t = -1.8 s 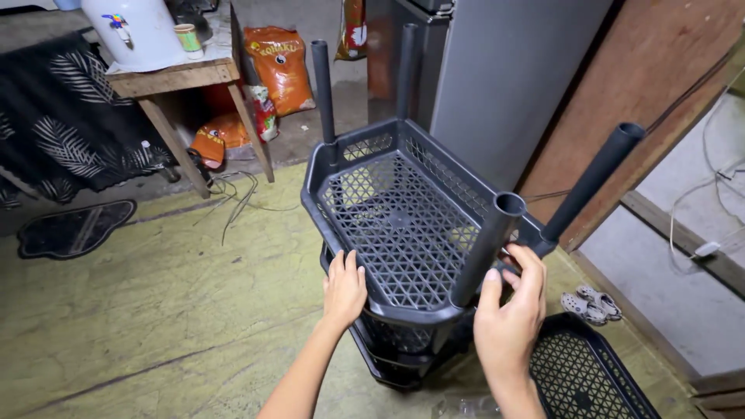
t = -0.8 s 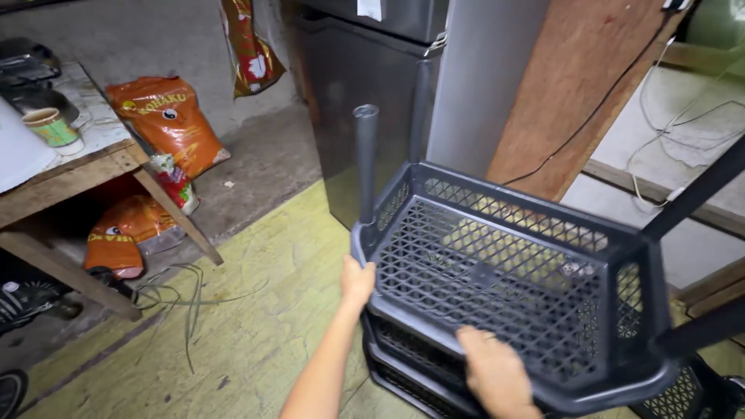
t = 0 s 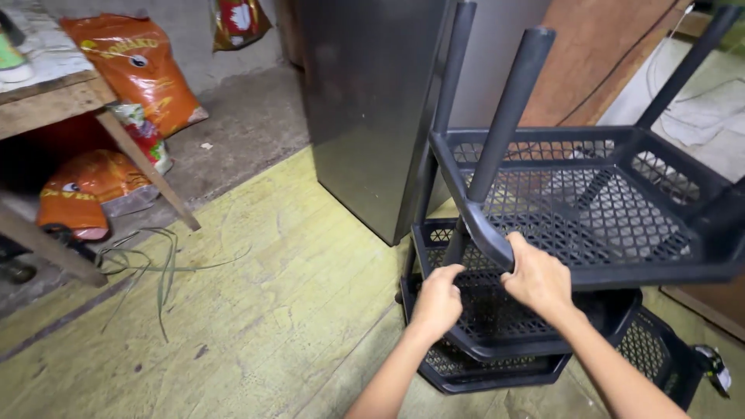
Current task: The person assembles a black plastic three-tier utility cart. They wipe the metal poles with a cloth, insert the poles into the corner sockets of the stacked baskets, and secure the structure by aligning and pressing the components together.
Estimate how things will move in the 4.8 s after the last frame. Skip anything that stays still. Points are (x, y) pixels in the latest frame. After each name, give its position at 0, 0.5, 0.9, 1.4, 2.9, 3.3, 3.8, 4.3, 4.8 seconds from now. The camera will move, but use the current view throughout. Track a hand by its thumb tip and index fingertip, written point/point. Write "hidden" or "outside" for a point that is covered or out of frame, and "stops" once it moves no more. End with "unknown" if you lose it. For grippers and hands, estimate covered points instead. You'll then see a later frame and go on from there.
black plastic three-tier utility cart: (559, 239) (525, 220) (514, 209) (516, 214) (593, 259) (584, 236) (562, 231) (559, 231) (554, 223)
left hand: (454, 285)/(460, 261) (463, 238)/(457, 216) (465, 238)/(459, 217) (437, 217)/(444, 196) (500, 259)/(508, 251) (497, 273)/(510, 249) (543, 224)/(532, 221) (533, 231)/(531, 222) (556, 213)/(547, 173)
right hand: (507, 274)/(511, 244) (512, 274)/(520, 249) (509, 280)/(519, 256) (516, 293)/(523, 269) (554, 291)/(538, 306) (562, 280)/(553, 288) (582, 268)/(567, 286) (576, 256)/(577, 264) (592, 267)/(608, 264)

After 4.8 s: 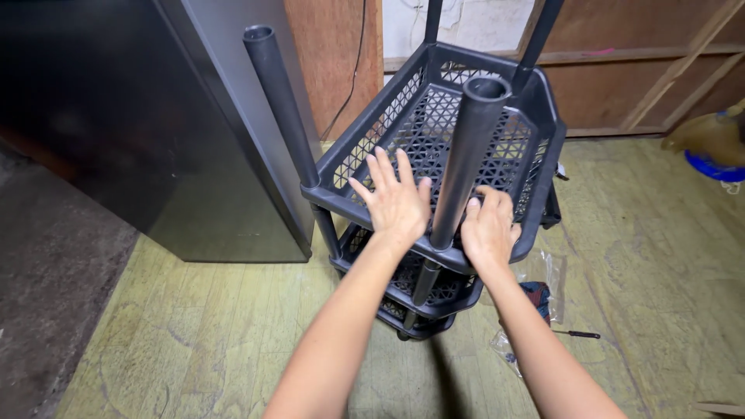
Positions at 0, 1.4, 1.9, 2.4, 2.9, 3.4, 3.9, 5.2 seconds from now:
black plastic three-tier utility cart: (431, 186) (432, 195) (441, 182) (431, 208) (432, 196) (427, 218) (431, 224) (416, 217)
left hand: (425, 175)/(396, 144) (416, 177)/(385, 145) (422, 175)/(386, 143) (417, 25)/outside (413, 175)/(383, 137) (401, 183)/(400, 167) (417, 237)/(407, 219) (423, 221)/(410, 217)
right hand: (475, 198)/(482, 186) (479, 191)/(476, 187) (479, 191)/(467, 216) (527, 149)/(546, 144) (463, 194)/(492, 169) (449, 189)/(439, 187) (448, 184)/(442, 189) (453, 176)/(450, 179)

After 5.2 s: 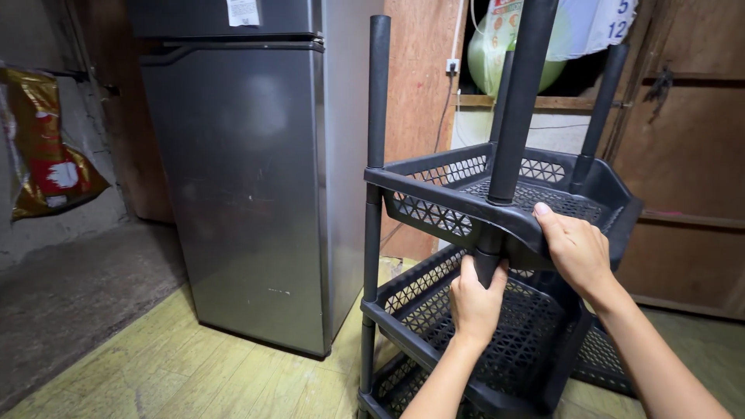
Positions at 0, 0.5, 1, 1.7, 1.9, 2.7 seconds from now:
black plastic three-tier utility cart: (495, 256) (515, 262) (527, 254) (525, 246) (518, 248) (528, 256)
left hand: (503, 262)/(485, 265) (498, 252)/(483, 230) (577, 78)/(555, 99) (562, 88)/(533, 100) (559, 90)/(537, 103) (567, 140)/(538, 124)
right hand: (540, 207)/(534, 228) (554, 223)/(542, 231) (550, 217)/(545, 242) (555, 217)/(546, 238) (559, 219)/(546, 235) (573, 224)/(559, 241)

